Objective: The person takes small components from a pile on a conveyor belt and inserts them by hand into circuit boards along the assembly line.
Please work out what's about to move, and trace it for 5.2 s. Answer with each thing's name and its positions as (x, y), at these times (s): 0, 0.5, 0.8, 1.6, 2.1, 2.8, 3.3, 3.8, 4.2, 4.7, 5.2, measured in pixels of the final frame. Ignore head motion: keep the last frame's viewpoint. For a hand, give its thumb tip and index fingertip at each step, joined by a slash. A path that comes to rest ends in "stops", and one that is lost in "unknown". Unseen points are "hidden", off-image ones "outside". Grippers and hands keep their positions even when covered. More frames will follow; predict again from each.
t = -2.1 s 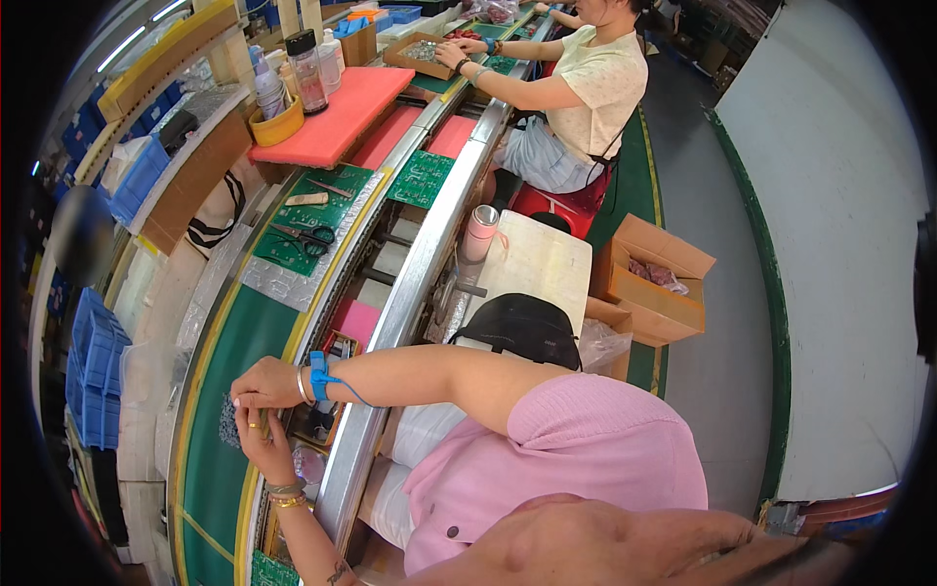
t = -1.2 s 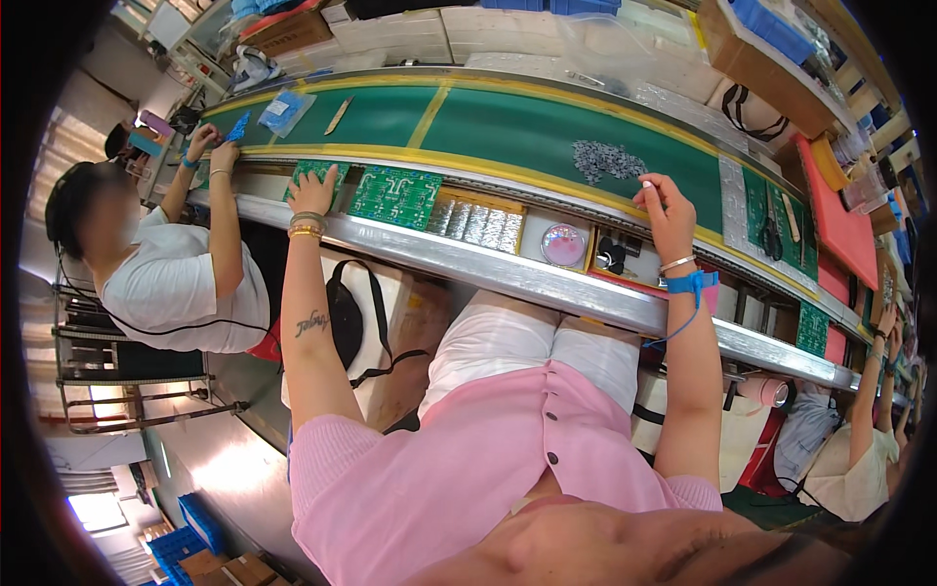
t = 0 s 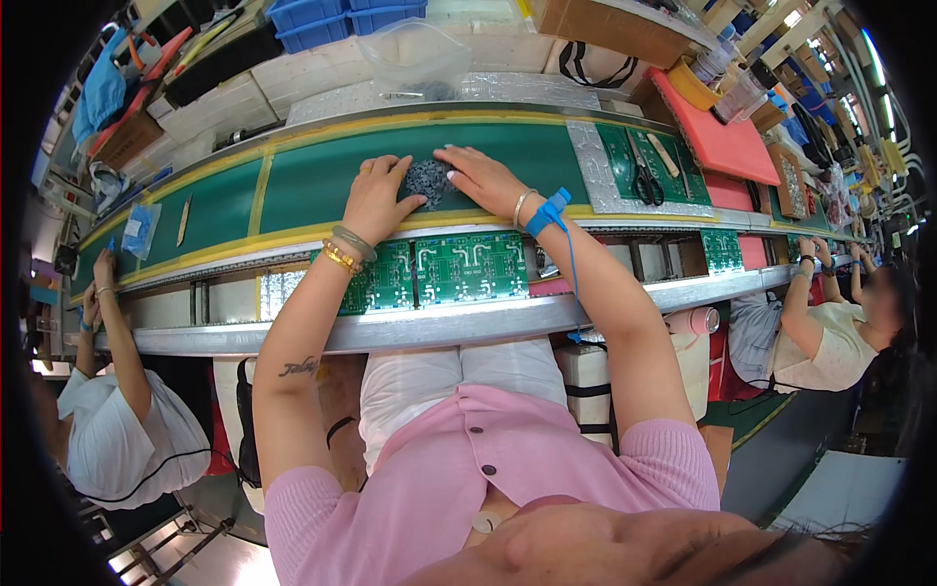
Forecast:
pile of small gray components: (426, 180) (447, 184) stops
left hand: (420, 200)/(408, 161) (412, 181)/(411, 175) (409, 199)/(411, 194) (448, 260)/(446, 255) (451, 259)/(450, 250) (422, 210)/(423, 200) (418, 226)/(421, 217) (416, 249)/(412, 244) (416, 261)/(415, 252) (419, 259)/(416, 252) (420, 206)/(417, 200)
right hand: (453, 176)/(439, 152) (497, 194)/(496, 185) (489, 201)/(490, 193) (514, 194)/(515, 187) (518, 240)/(518, 233) (516, 254)/(518, 250) (514, 254)/(516, 250) (480, 195)/(480, 187) (484, 182)/(485, 179) (493, 209)/(489, 203) (490, 255)/(491, 250)

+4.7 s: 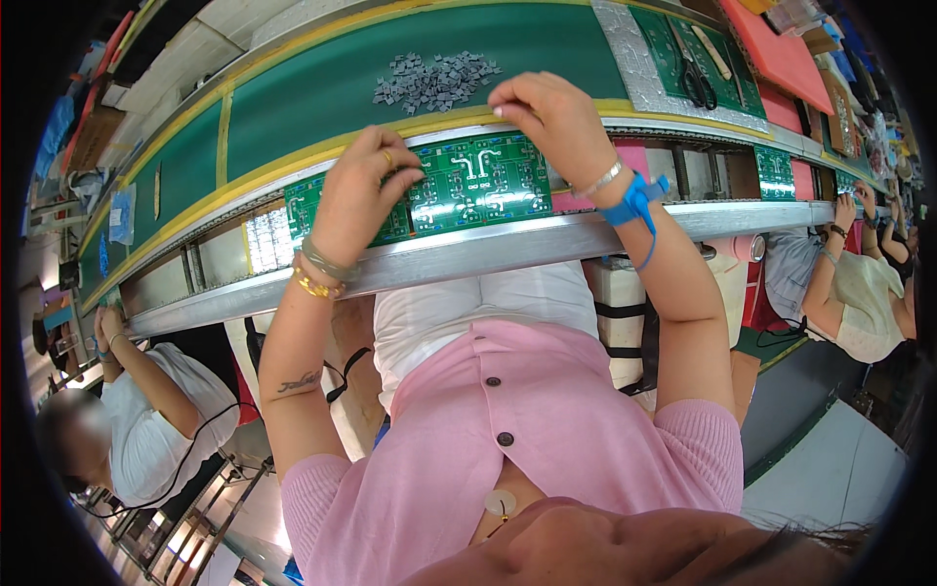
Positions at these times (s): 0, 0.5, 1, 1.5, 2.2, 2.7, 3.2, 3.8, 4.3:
left hand: (415, 174)/(410, 167) (411, 110)/(407, 104) (416, 143)/(416, 132) (450, 194)/(450, 185) (407, 112)/(397, 106) (409, 111)/(406, 103) (407, 170)/(410, 158) (418, 202)/(417, 191) (388, 154)/(384, 148)
right hand: (505, 106)/(499, 98) (505, 162)/(506, 155) (503, 137)/(501, 129) (485, 69)/(488, 65) (539, 159)/(539, 149) (541, 181)/(540, 175) (490, 108)/(489, 102) (465, 92)/(473, 87) (496, 147)/(497, 141)

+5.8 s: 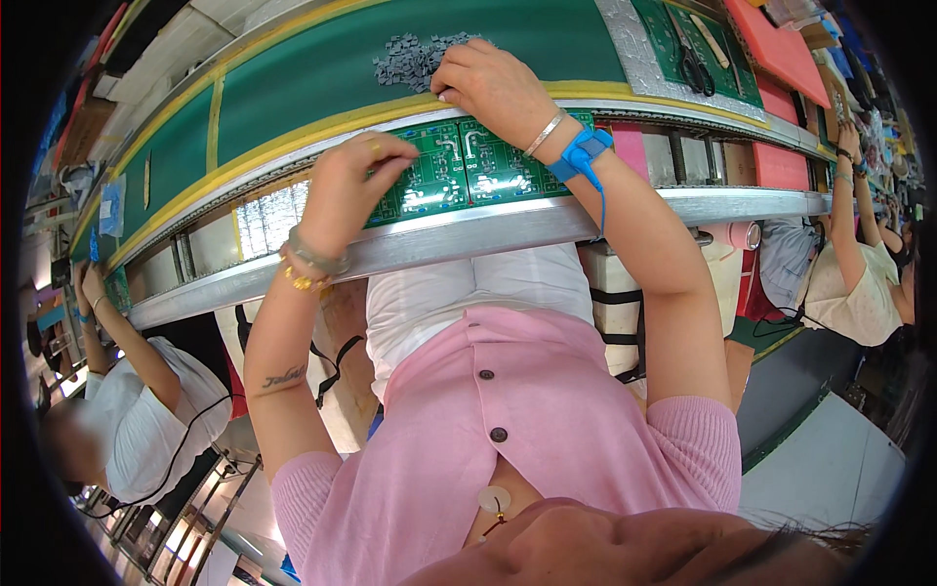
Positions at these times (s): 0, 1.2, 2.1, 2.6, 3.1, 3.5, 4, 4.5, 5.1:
green circuit board: (410, 174) (410, 174) (397, 179) (436, 168) stops
left hand: (404, 163)/(410, 151) (420, 108)/(418, 97) (333, 176)/(341, 162) (421, 155)/(419, 146) (437, 150)/(432, 143) (442, 154)/(436, 149) (436, 150)/(431, 143) (440, 149)/(435, 142) (387, 81)/(385, 73)
right hand: (446, 99)/(439, 88) (467, 130)/(466, 119) (460, 144)/(457, 136) (443, 82)/(444, 73) (450, 69)/(451, 59) (458, 93)/(458, 80) (469, 129)/(470, 116) (468, 130)/(471, 117) (466, 166)/(463, 157)

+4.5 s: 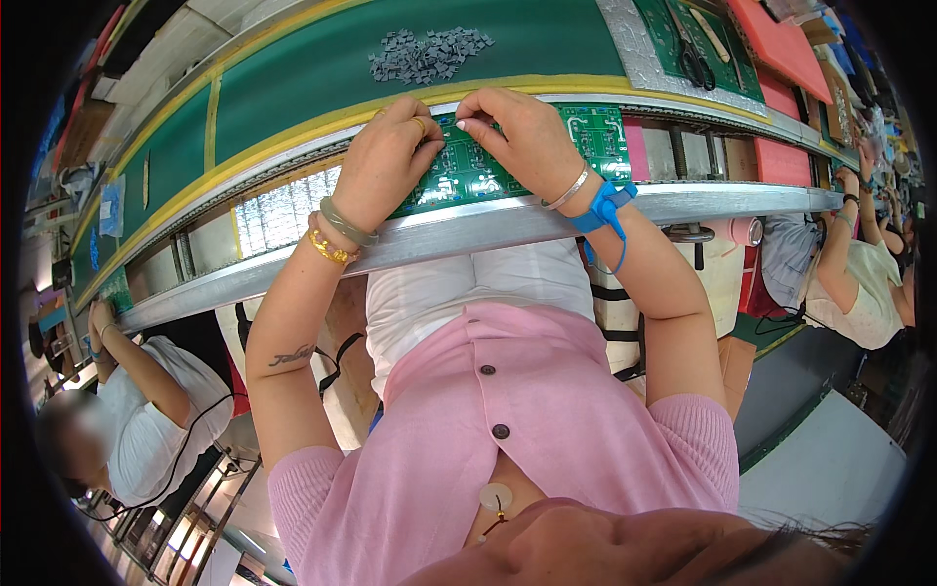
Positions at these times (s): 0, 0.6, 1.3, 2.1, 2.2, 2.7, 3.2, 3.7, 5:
left hand: (437, 146)/(432, 138) (383, 77)/(381, 69) (366, 170)/(372, 158) (428, 150)/(427, 142) (430, 148)/(428, 139) (443, 148)/(438, 144) (383, 95)/(378, 90) (377, 89)/(376, 83) (441, 147)/(436, 141)
right hand: (465, 125)/(468, 113) (464, 161)/(460, 153) unknown

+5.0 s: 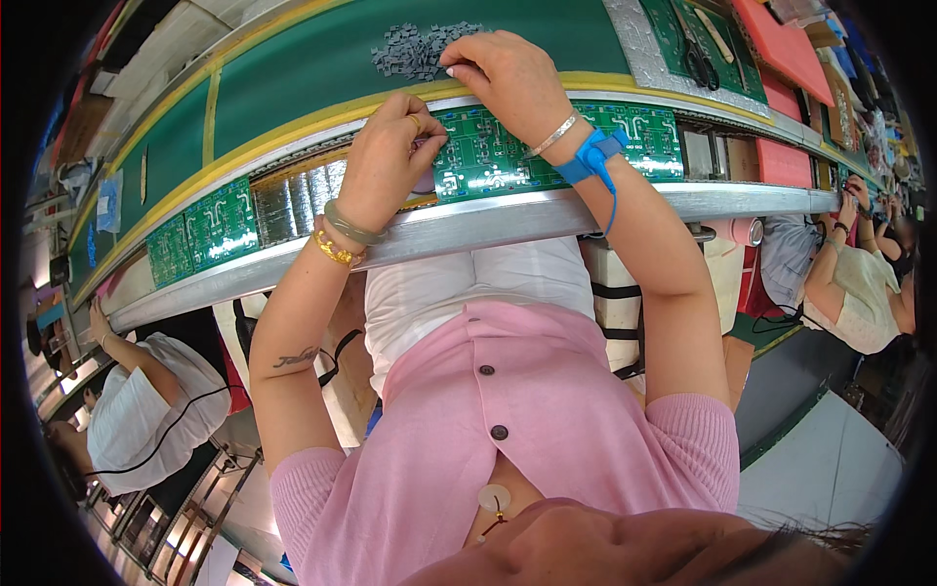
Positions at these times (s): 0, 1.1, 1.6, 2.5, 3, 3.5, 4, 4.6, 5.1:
green circuit board: (499, 149) (499, 149) (493, 150) (840, 166) stops
green circuit board: (223, 223) (223, 223) (223, 223) (223, 223) (393, 166) (442, 157) stops
green circuit board: (170, 252) (170, 252) (170, 252) (172, 245) (275, 208) (306, 187) stops
left hand: (443, 143)/(438, 137) (382, 63)/(379, 52) (379, 61)/(379, 50) (175, 254)/(172, 251) (277, 231)/(275, 221) (468, 138)/(464, 128) (480, 138)/(475, 133) (387, 81)/(380, 70) (375, 70)/(372, 63)
right hand: (453, 71)/(451, 60) (466, 162)/(465, 157) (456, 176)/(450, 164) (580, 187)/(578, 155) (465, 66)/(472, 60) (476, 43)/(476, 34) (483, 37)/(483, 30) (521, 143)/(521, 136) (509, 166)/(507, 160)

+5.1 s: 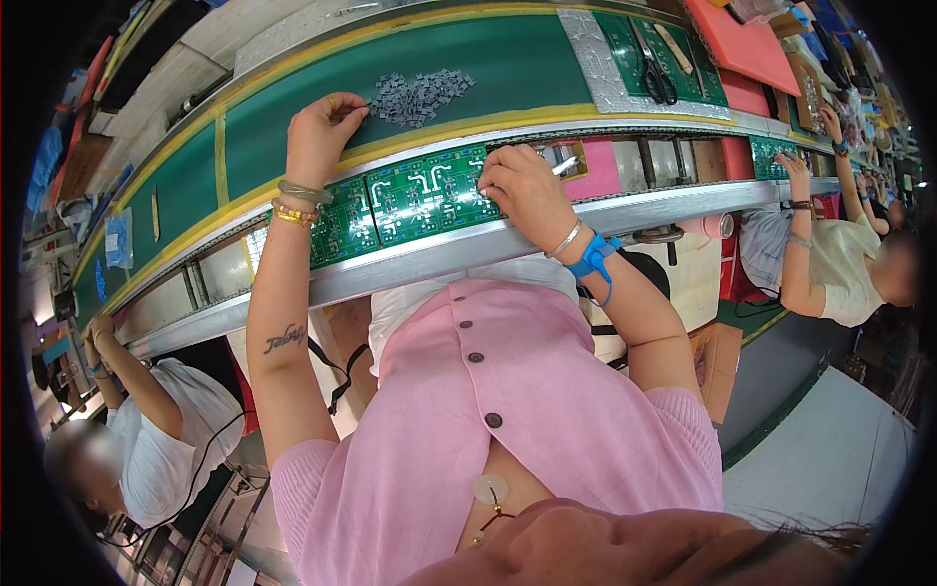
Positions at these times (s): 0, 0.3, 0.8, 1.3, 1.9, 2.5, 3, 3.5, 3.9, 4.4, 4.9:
green circuit board: (432, 195) (432, 195) (432, 195) (432, 195) (432, 195) (432, 195) (432, 195) (456, 189) (464, 187) stops
left hand: (368, 112)/(365, 104) (380, 125)/(383, 116) (404, 177)/(409, 166) (438, 176)/(435, 170) (442, 181)/(438, 175) (361, 122)/(358, 113) (346, 210)/(349, 203) (354, 211)/(358, 204) (360, 209)/(362, 202) (429, 184)/(426, 177) (436, 182)/(432, 172)
right hand: (492, 191)/(490, 186) (490, 191)/(488, 186) (492, 151)/(489, 140) (472, 73)/(475, 68) (481, 80)/(487, 71) (494, 85)/(497, 81) (469, 192)/(467, 185) (468, 197)/(465, 192) (464, 174)/(465, 165) (448, 102)/(453, 93) (451, 102)/(453, 91)

